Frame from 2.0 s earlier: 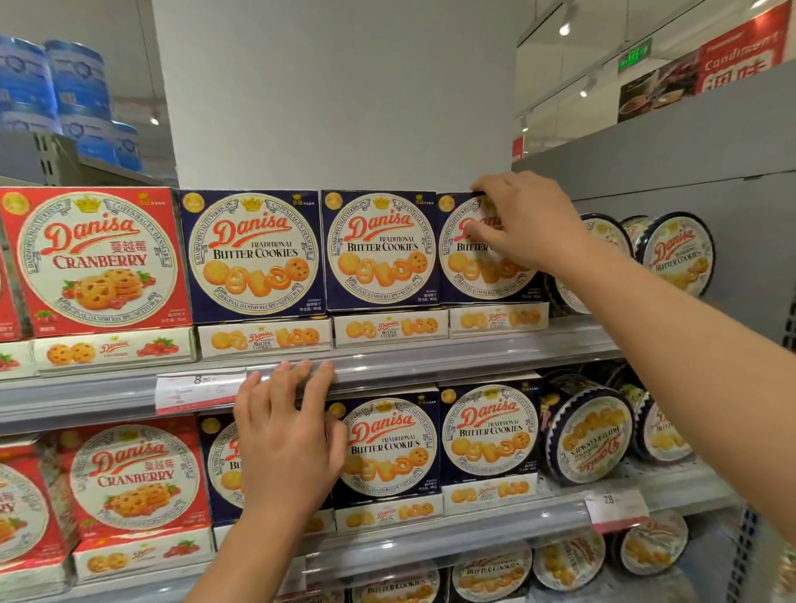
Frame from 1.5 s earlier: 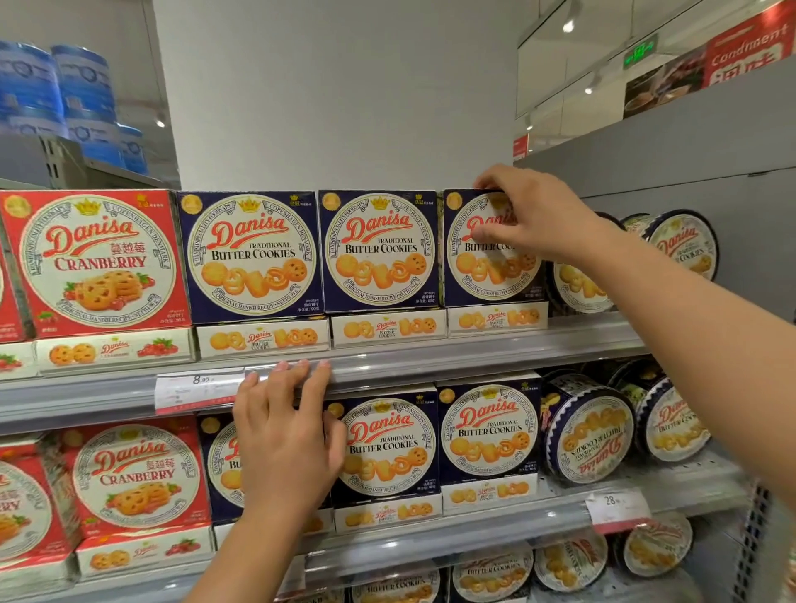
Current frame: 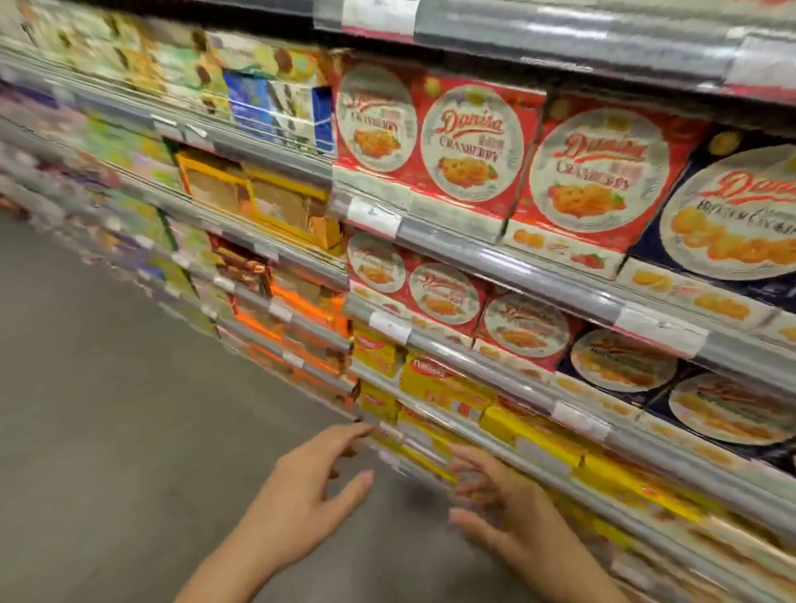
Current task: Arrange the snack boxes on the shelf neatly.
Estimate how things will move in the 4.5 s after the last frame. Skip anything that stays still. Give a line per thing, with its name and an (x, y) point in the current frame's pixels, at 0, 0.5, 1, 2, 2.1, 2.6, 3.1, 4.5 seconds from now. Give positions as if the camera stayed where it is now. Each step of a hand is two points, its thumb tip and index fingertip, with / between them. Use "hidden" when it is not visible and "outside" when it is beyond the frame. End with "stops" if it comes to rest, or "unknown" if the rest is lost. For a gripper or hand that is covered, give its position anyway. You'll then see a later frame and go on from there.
yellow sandwich cookie box: (267, 56) (267, 56) (267, 56) (267, 56) (267, 56) (269, 56) (255, 46) outside
left hand: (371, 475)/(381, 427) (224, 366)/(239, 333) (181, 204)/(190, 179) (207, 128)/(227, 115) (207, 129)/(227, 113) (216, 130)/(226, 114) (213, 130)/(223, 111) outside
right hand: (446, 513)/(441, 448) (290, 381)/(292, 340) (232, 226)/(230, 193) (245, 63)/(267, 50) (248, 58)/(270, 35) (272, 80)/(290, 46) (257, 65)/(278, 38) outside

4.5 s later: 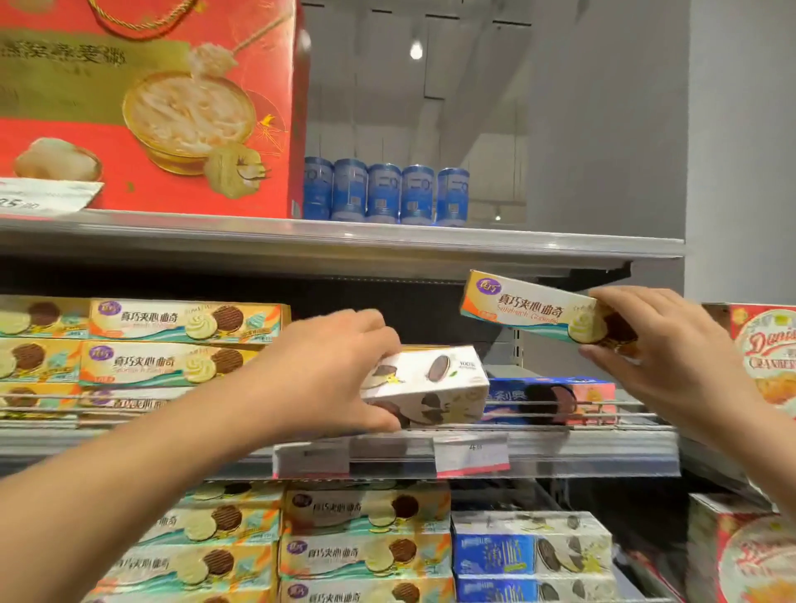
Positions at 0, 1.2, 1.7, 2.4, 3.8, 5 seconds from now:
yellow sandwich cookie box: (553, 311) (365, 327) (374, 328) stops
blue and white Oreo thins box: (404, 388) (372, 481) (430, 517) (540, 564) (522, 505) (537, 495)
left hand: (411, 424)/(403, 360) (381, 510)/(357, 452) (439, 569)/(407, 510) outside/(461, 563) (498, 567)/(478, 519) outside
right hand: (588, 354)/(594, 299) (390, 337)/(378, 292) (475, 524)/(481, 465) (636, 588)/(652, 565) (608, 575)/(612, 521) outside

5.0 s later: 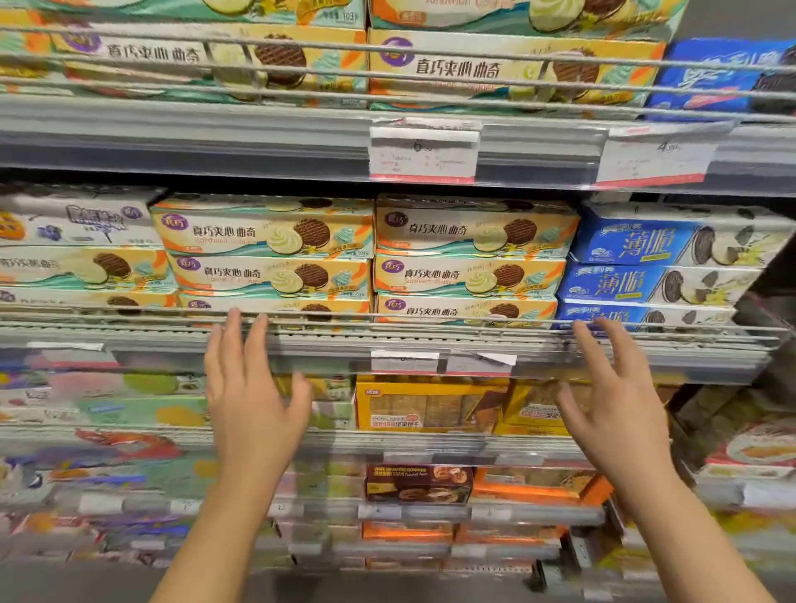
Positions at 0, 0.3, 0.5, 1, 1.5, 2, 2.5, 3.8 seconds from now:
green cookie box: (292, 387) (292, 387) (292, 387) (292, 387) (272, 383) (243, 437) (235, 494) (292, 530)
pink cookie box: hidden (121, 380) (121, 380) (121, 380) (121, 380) (121, 380) (121, 380) (118, 421)
left hand: (294, 374)/(261, 323) (275, 376)/(255, 319) (268, 376)/(253, 315) (217, 425)/(200, 394) (208, 412)/(197, 369) (175, 454)/(169, 423) (61, 432)/(46, 407) (61, 450)/(53, 422)
right hand: (563, 387)/(580, 331) (557, 380)/(580, 327) (554, 382)/(580, 329) (409, 444)/(426, 401) (299, 404)/(351, 372) (265, 475)/(286, 442) (240, 523)/(254, 437) (324, 546)/(330, 472)

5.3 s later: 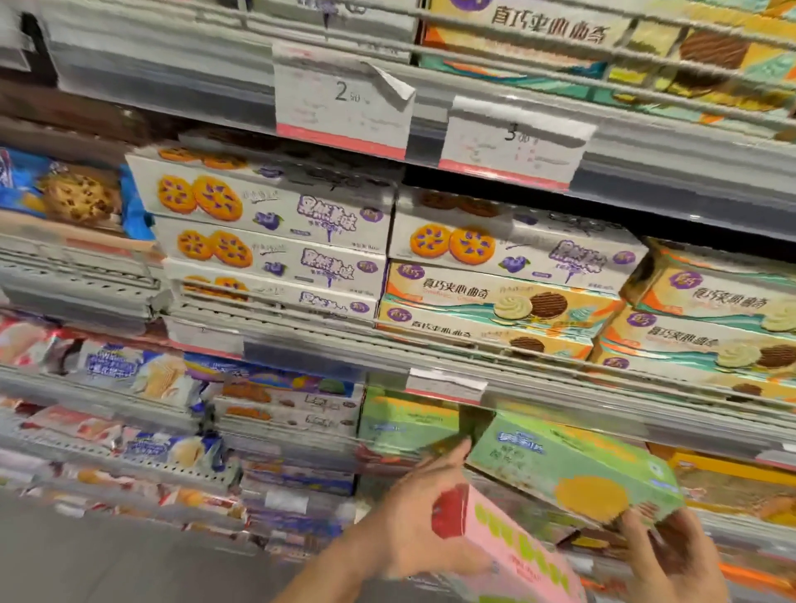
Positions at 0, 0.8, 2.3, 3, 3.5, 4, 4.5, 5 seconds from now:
green cookie box: (575, 470) (447, 413) (435, 409) stops
pink cookie box: (510, 553) (414, 492) (667, 510) (618, 467) (598, 451) (597, 440) (605, 444) (605, 444)
left hand: (492, 555)/(485, 488) (412, 505)/(400, 430) (557, 497)/(557, 432) (553, 495)/(528, 432) (555, 504)/(524, 437) (596, 483)/(539, 416) (548, 509)/(533, 460) (398, 488)/(409, 442)
right hand: (615, 514)/(643, 482) (517, 454)/(533, 419) (768, 578)/(770, 530) (707, 518)/(743, 502) (692, 495)/(710, 460) (686, 491)/(707, 445) (666, 548)/(653, 484) (525, 492)/(554, 415)

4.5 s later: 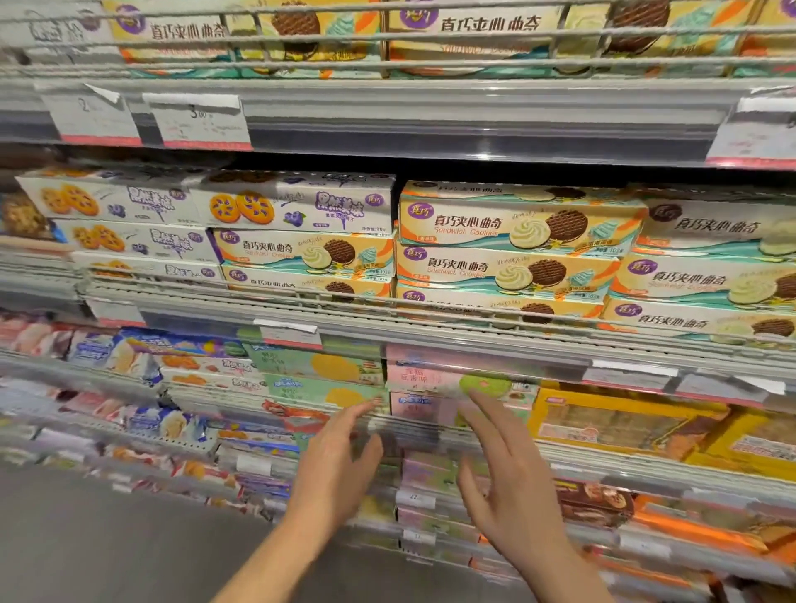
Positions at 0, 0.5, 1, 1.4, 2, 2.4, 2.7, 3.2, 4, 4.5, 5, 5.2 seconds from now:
blue macaron cookie box: (180, 344) (180, 344) (180, 344) (186, 345) (151, 383) (173, 457) (210, 495) (255, 499) (236, 495) (210, 475) (163, 488) (175, 488)
blue macaron cookie box: hidden hidden (257, 435) (257, 435) (257, 435) (257, 435) (257, 435) (257, 435) (237, 436) (124, 458) (162, 427) (199, 438)
left hand: (381, 432)/(377, 394) (252, 417)/(263, 381) (145, 365)/(121, 335) (152, 352)/(131, 322) (113, 418)/(97, 399) (108, 502)/(112, 464) (151, 527)/(163, 485) (184, 445)/(187, 418) (188, 445)/(192, 423) (52, 474)/(64, 440) (67, 475)/(95, 447) (112, 494)/(141, 462)
right hand: (464, 455)/(457, 401) (367, 420)/(380, 350) (338, 394)/(359, 335) (341, 397)/(355, 331) (335, 400)/(364, 347) (252, 458)/(281, 405) (243, 499)/(254, 453) (242, 506)/(273, 451) (216, 502)/(243, 448) (200, 477)/(223, 426) (184, 449)/(210, 403) (201, 441)/(235, 393)

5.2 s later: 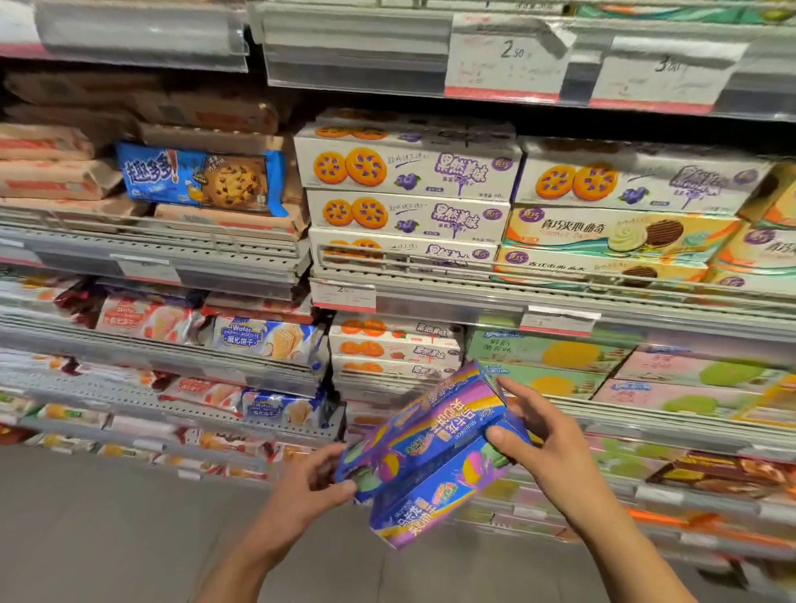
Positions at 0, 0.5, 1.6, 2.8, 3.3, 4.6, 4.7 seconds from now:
blue macaron cookie box: (445, 485) (516, 498) (515, 494) (472, 488) (447, 489) (562, 596) (560, 592)
blue macaron cookie box: (420, 429) (471, 460) (474, 464) (481, 484) (452, 479) (537, 550) (536, 547)
white strawberry cookie box: (393, 420) (393, 420) (393, 420) (383, 427) (348, 438) (374, 333) (377, 332)
left hand: (361, 493)/(353, 456) (424, 528)/(414, 483) (429, 526)/(421, 488) (359, 421)/(344, 431) (305, 451)/(308, 420) (339, 319)/(309, 303) (344, 319)/(319, 304)
right hand: (491, 436)/(497, 383) (560, 449)/(564, 405) (544, 460)/(539, 421) (493, 511)/(500, 469) (466, 504)/(472, 462) outside/(585, 551) outside/(590, 546)

